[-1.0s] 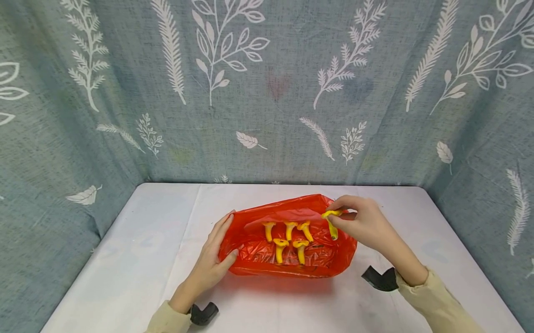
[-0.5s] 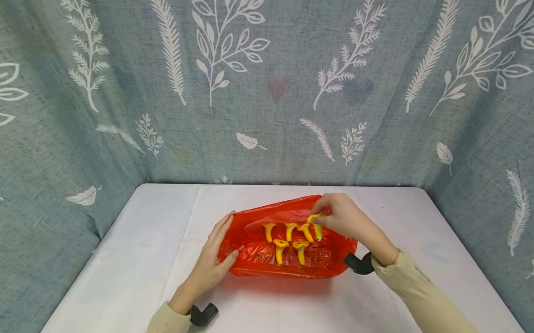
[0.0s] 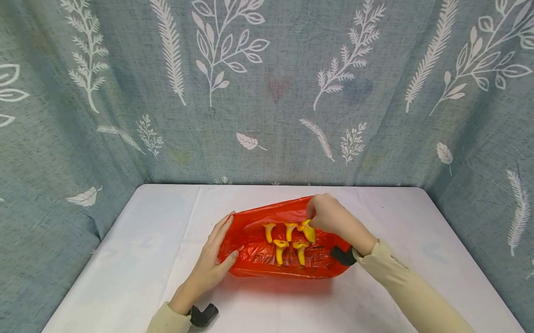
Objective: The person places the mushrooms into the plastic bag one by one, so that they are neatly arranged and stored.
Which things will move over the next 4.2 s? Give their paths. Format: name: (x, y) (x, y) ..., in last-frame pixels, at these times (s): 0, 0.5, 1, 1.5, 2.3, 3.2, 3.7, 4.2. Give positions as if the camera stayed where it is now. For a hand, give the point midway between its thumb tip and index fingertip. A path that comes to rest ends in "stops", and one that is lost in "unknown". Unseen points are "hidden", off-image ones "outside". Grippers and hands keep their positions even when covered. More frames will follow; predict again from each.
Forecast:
yellow chanterelle mushroom: (309, 232) (319, 243) (321, 253) stops
right hand: (299, 223) (309, 231) (306, 238) (306, 241) (297, 233) (299, 236) (298, 232) (299, 222)

